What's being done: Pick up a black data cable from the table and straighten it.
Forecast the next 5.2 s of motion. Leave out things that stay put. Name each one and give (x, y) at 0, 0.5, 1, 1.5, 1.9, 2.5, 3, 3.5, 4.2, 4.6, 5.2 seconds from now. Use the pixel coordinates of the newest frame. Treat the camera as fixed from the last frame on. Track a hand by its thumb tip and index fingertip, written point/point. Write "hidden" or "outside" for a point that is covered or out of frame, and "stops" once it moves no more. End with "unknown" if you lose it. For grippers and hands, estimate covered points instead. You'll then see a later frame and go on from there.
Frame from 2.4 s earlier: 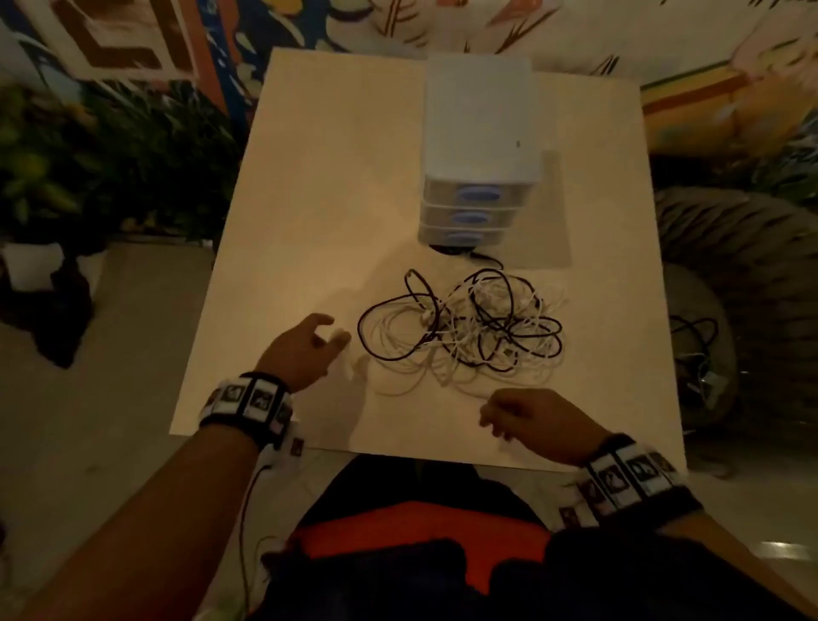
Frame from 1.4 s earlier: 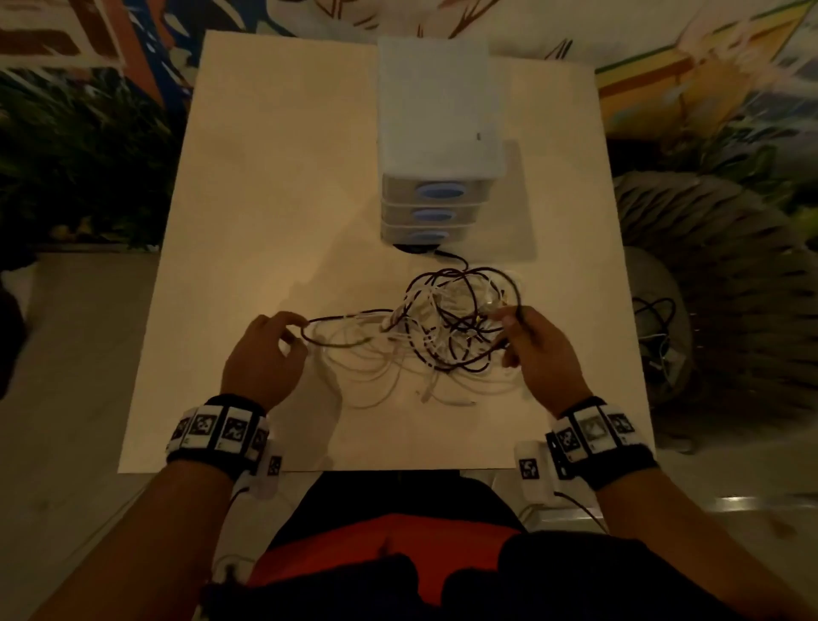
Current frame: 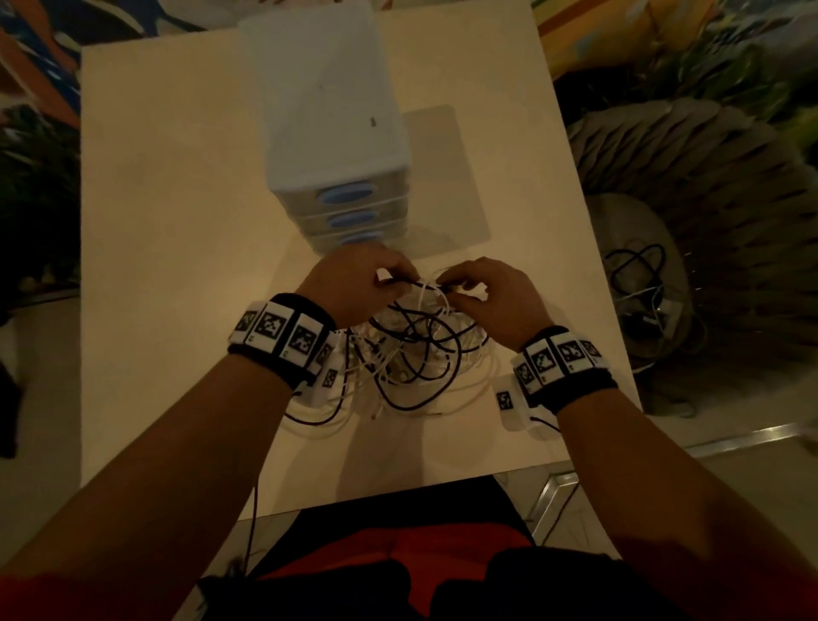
black data cable: (419, 330) (407, 329) (392, 332) (385, 325) (402, 318) (403, 312) (406, 321) (406, 313) (386, 308) (381, 307) (391, 313)
tangle of white cables: (406, 352) (396, 347) (387, 351) (387, 351) (385, 352) (391, 348) (396, 353) (397, 346) (390, 350) stops
left hand: (407, 281)/(417, 275) (393, 275)/(396, 268) (382, 275)/(387, 266) (389, 262)/(383, 250) (377, 319)/(377, 295) (383, 300)/(385, 294) (399, 301)/(395, 307) (373, 293)/(358, 297) (342, 276)/(349, 265) (350, 280)/(343, 264) (356, 273)/(353, 269)
right hand: (445, 296)/(440, 282) (437, 268)/(442, 274) (412, 298)/(407, 272) (381, 289)/(378, 280) (413, 257)/(411, 264) (417, 254)/(418, 260) (420, 266)/(426, 267) (437, 265)/(456, 246) (392, 273)/(389, 247) (396, 224)/(414, 240) (432, 286)/(436, 277)

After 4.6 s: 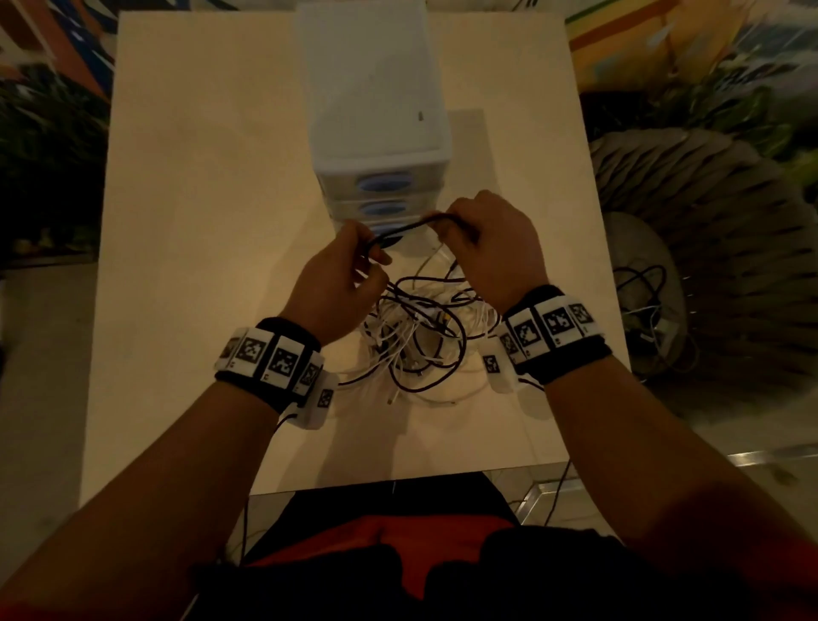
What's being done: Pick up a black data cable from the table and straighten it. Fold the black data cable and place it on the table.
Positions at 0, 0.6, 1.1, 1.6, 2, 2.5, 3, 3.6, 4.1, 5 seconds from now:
black data cable: (412, 294) (416, 302) (418, 302) (417, 307) (416, 314) (426, 286) (444, 293) (442, 277) (458, 274) (450, 288)
tangle of white cables: (415, 335) (415, 335) (421, 330) (423, 322) (422, 323) (416, 325) (422, 325) (426, 330) (435, 333) (437, 333)
left hand: (381, 266)/(376, 250) (386, 260)/(384, 257) (415, 264)/(364, 212) (396, 276)/(395, 269) (411, 276)/(404, 270) (384, 289)/(383, 242) (397, 232)/(396, 223) (431, 283)/(420, 243) (466, 291)/(454, 241) (307, 176)/(337, 192)
right hand: (435, 216)/(447, 234) (457, 281)/(461, 272) (445, 276)/(445, 288) (466, 255)/(465, 266) (444, 272)/(442, 284) (505, 213)/(494, 236) (510, 219)/(520, 231) (439, 252)/(430, 254) (451, 232)/(438, 235) (482, 342)/(478, 334)

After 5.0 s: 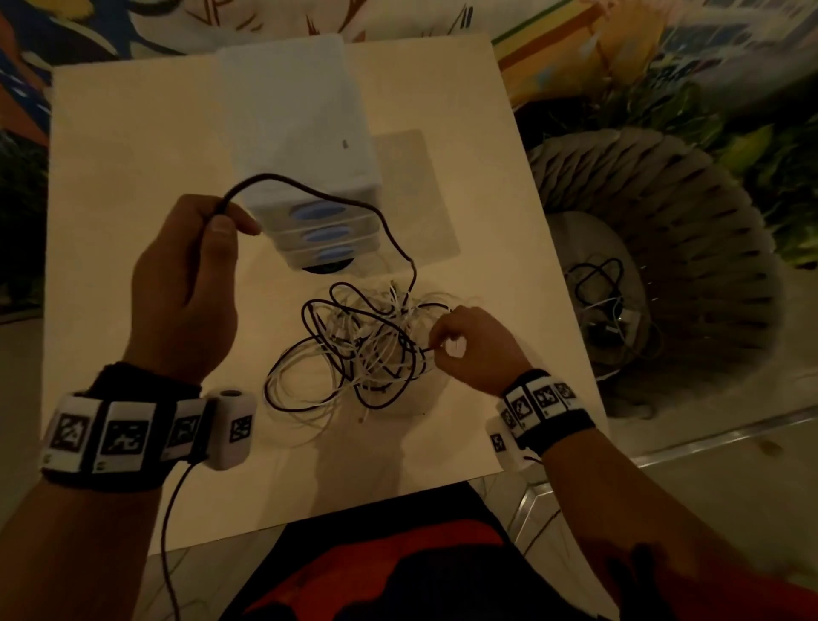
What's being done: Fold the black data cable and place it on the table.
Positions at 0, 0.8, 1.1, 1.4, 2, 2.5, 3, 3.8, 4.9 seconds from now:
black data cable: (390, 307) (391, 304) (406, 302) (409, 282) (394, 289) (392, 303) (421, 275) (466, 299) (417, 316)
tangle of white cables: (371, 356) (371, 356) (371, 356) (388, 342) (378, 346) (379, 353) (393, 352) (400, 359) (374, 339)
left hand: (217, 217)/(250, 229) (311, 252)/(322, 248) (384, 305)/(377, 277) (401, 280)/(398, 292) (414, 263)/(409, 273) (382, 238)/(389, 244) (392, 263)/(410, 272) (407, 313)/(403, 318) (355, 280)/(352, 270)
right hand: (438, 355)/(433, 347) (445, 293)/(436, 309) (430, 263)/(438, 295) (450, 248)/(458, 276) (424, 242)/(424, 261) (461, 266)/(494, 225) (416, 280)/(416, 311) (480, 286)/(491, 269) (428, 303)/(423, 311)

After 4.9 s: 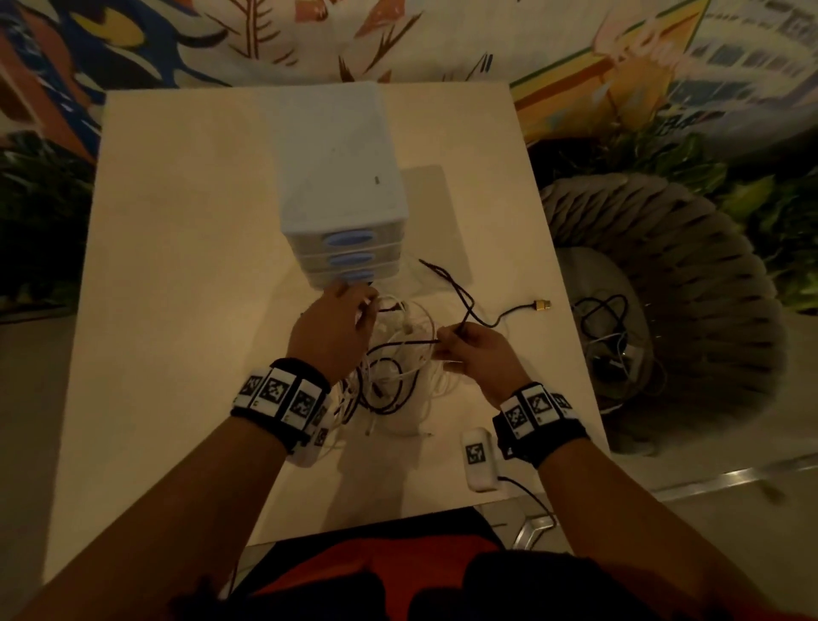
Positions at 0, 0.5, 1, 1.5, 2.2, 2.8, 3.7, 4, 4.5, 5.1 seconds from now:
black data cable: (432, 341) (426, 341) (434, 341) (421, 327) (415, 339) (406, 341) (404, 339) (398, 334) (396, 317) (396, 308)
tangle of white cables: (390, 361) (399, 383) (400, 375) (386, 393) (404, 373) (393, 383) (388, 388) (376, 391) stops
left hand: (376, 303)/(373, 294) (420, 353)/(414, 350) (438, 375)/(399, 377) (416, 306)/(422, 319) (393, 367)/(391, 367) (394, 357)/(356, 380) (394, 344)/(393, 330) (354, 312)/(355, 317) (352, 298)/(356, 298) (358, 286)/(367, 283)
right hand: (443, 329)/(437, 336) (433, 330)/(426, 337) (452, 307)/(447, 320) (411, 344)/(410, 343) (446, 310)/(444, 317) (415, 342)/(417, 333) (402, 344)/(400, 337) (432, 346)/(429, 339) (405, 327)/(405, 325) (408, 322)/(407, 325)

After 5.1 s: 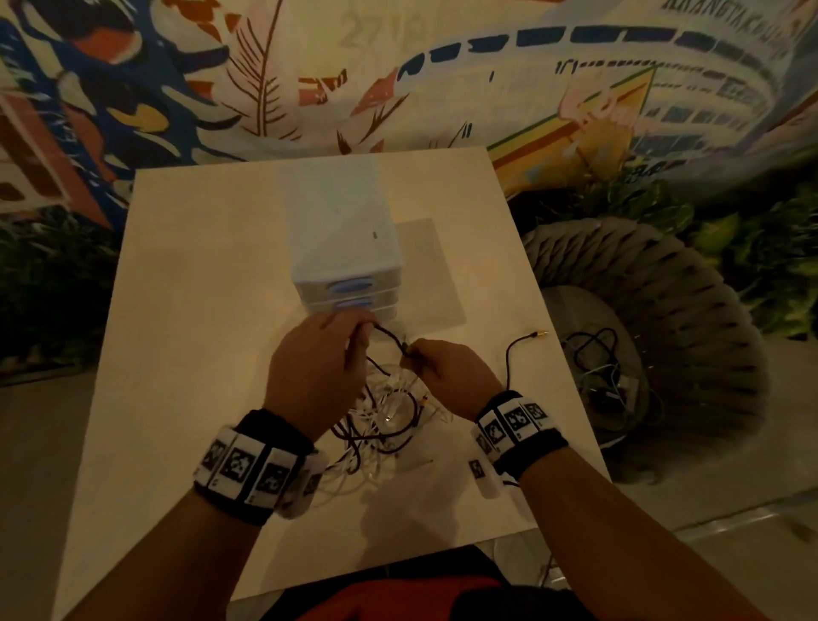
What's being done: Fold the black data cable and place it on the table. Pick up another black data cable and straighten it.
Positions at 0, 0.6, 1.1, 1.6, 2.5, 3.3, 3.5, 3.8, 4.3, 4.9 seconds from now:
black data cable: (396, 346) (409, 396) (365, 365) (378, 389) (367, 372) (288, 434) (283, 437) (318, 416) (338, 415) (466, 381)
left hand: (362, 326)/(370, 323) (394, 343)/(402, 309) (292, 279)/(299, 276) (384, 336)/(384, 335) (344, 336)/(339, 341) (204, 266)/(234, 291) (163, 266)/(202, 295) (200, 285)/(231, 313) (258, 279)/(296, 310) (499, 392)/(501, 353)
right hand: (408, 358)/(407, 362) (407, 336)/(400, 334) (419, 357)/(415, 363) (404, 342)/(396, 340) (442, 317)/(433, 326) (424, 360)/(446, 375) (428, 412)/(453, 420) (456, 397)/(448, 399) (448, 371)/(435, 371) (434, 438)/(426, 406)

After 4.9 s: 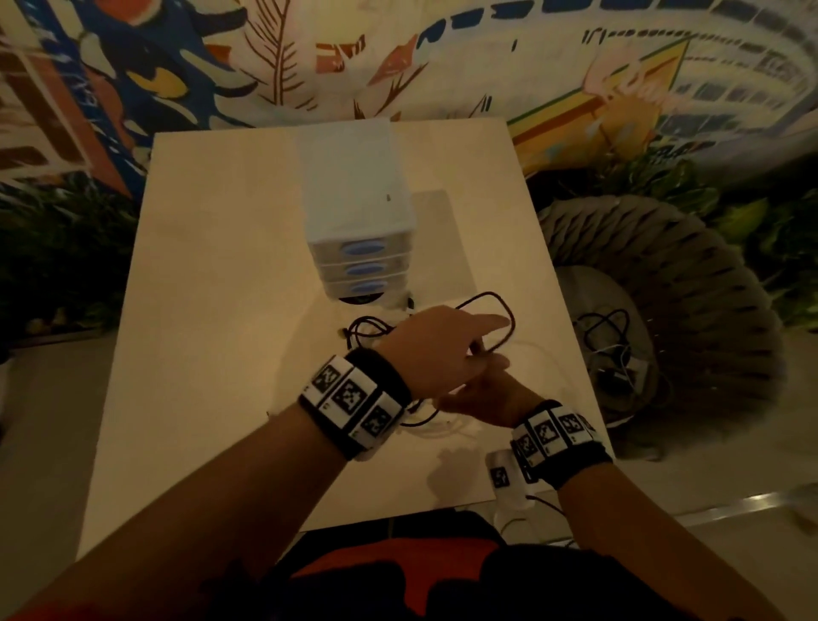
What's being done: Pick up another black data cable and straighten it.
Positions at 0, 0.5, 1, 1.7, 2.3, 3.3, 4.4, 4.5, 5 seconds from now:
black data cable: (473, 343) (400, 346) (419, 343) (406, 341) (403, 340) (399, 341) stops
tangle of white cables: (422, 412) (422, 412) (422, 412) (397, 366) (403, 368) (390, 366) (393, 362) stops
left hand: (506, 351)/(509, 314) (346, 329)/(336, 344) (412, 310)/(408, 322) (369, 371)/(364, 365) (394, 369)/(393, 365) (367, 349)/(352, 342) (375, 368)/(375, 353) (378, 362)/(377, 352) (381, 354)/(374, 352)
right hand: (440, 399)/(433, 368) (465, 334)/(446, 339) (442, 357)/(432, 348) (425, 340)/(425, 341) (429, 335)/(424, 334) (409, 343)/(406, 343) (398, 339)/(391, 339) (396, 340)/(390, 341) (409, 347)/(399, 340)

